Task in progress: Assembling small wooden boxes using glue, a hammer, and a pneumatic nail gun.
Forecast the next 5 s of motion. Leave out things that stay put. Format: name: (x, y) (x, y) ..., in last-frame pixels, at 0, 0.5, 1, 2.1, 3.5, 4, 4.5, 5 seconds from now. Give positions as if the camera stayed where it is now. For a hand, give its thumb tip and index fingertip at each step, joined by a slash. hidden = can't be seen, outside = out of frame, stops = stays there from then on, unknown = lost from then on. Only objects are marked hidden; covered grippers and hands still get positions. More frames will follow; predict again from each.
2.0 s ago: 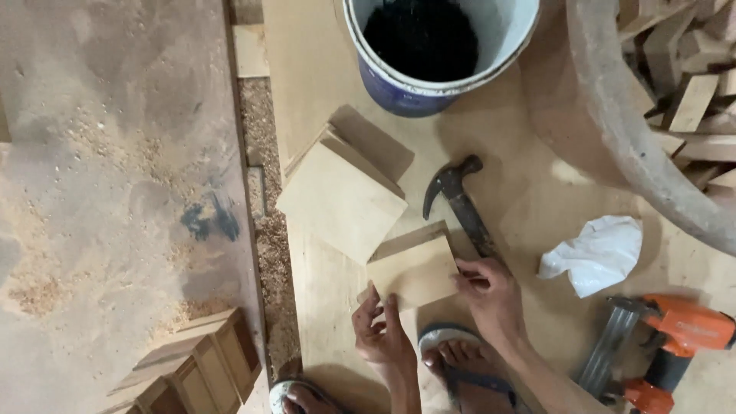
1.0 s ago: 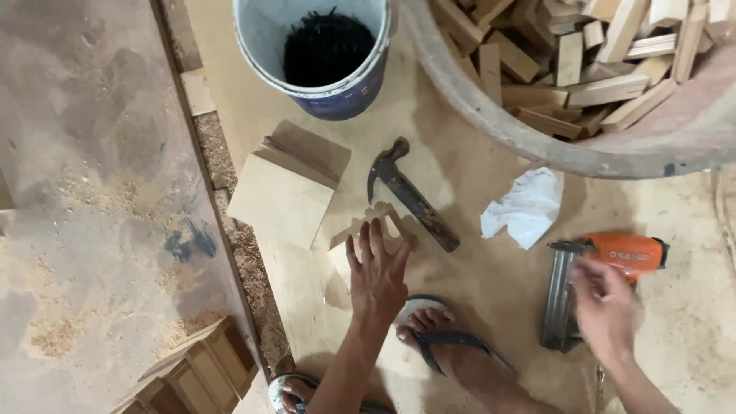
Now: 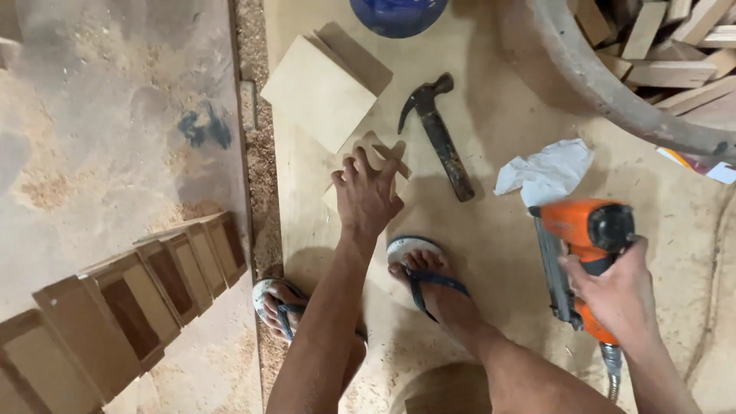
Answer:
small plywood box assembly: (368, 179) (364, 187) (358, 188) (358, 204) (372, 191) (370, 193) (366, 191) (370, 198)
orange pneumatic nail gun: (584, 253) (449, 202) (443, 198) (407, 172) (450, 217) (438, 222) (446, 177) (424, 174)
left hand: (398, 201)/(399, 149) (389, 198)/(387, 171) (392, 199)/(391, 171) (387, 227)/(390, 191) (381, 226)/(368, 168) stops
right hand: (563, 258)/(613, 246) (432, 215)/(461, 216) (430, 220)/(457, 220) (410, 202)/(435, 169) (430, 228)/(461, 239) (427, 247)/(463, 241) (431, 192)/(447, 209) (415, 195)/(444, 197)

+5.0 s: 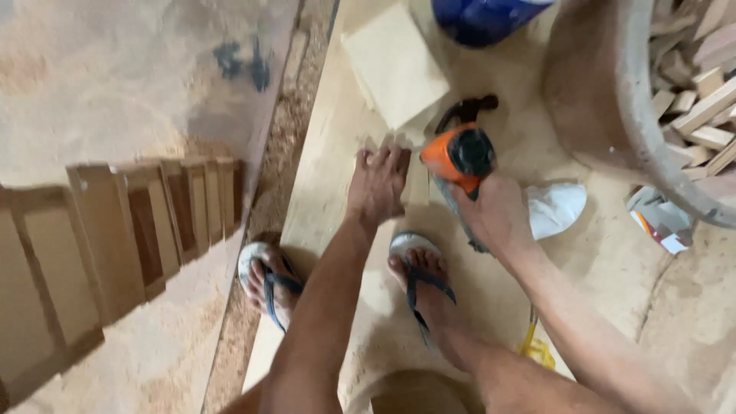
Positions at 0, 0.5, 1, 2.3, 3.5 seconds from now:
orange pneumatic nail gun: (460, 167) (471, 186) (480, 195) (488, 199) (490, 194)
left hand: (400, 205)/(405, 148) (406, 207)/(402, 146) (400, 165)/(355, 142) (373, 174)/(344, 195) (411, 194)/(392, 213)
right hand: (455, 182)/(478, 192) (458, 197)/(477, 218) (463, 193)/(478, 212) (467, 210)/(488, 214) (474, 195)/(488, 216)

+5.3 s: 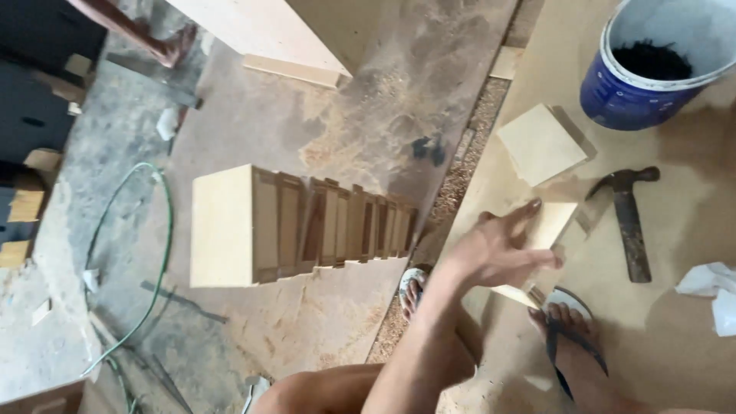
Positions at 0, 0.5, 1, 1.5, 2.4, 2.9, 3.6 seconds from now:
small plywood box assembly: (541, 247) (192, 201) hidden hidden hidden hidden hidden
white plastic glue bag: (713, 293) (713, 293) (713, 293) (713, 293) (713, 293) outside outside
small wooden block: hidden hidden hidden outside (624, 265) (651, 251) (675, 238)
left hand: (557, 263)/(533, 201) (218, 208)/(164, 160) (327, 219)/(291, 140) (638, 277)/(630, 260) (642, 261)/(624, 270) (672, 260)/(671, 244) (694, 265)/(664, 223)

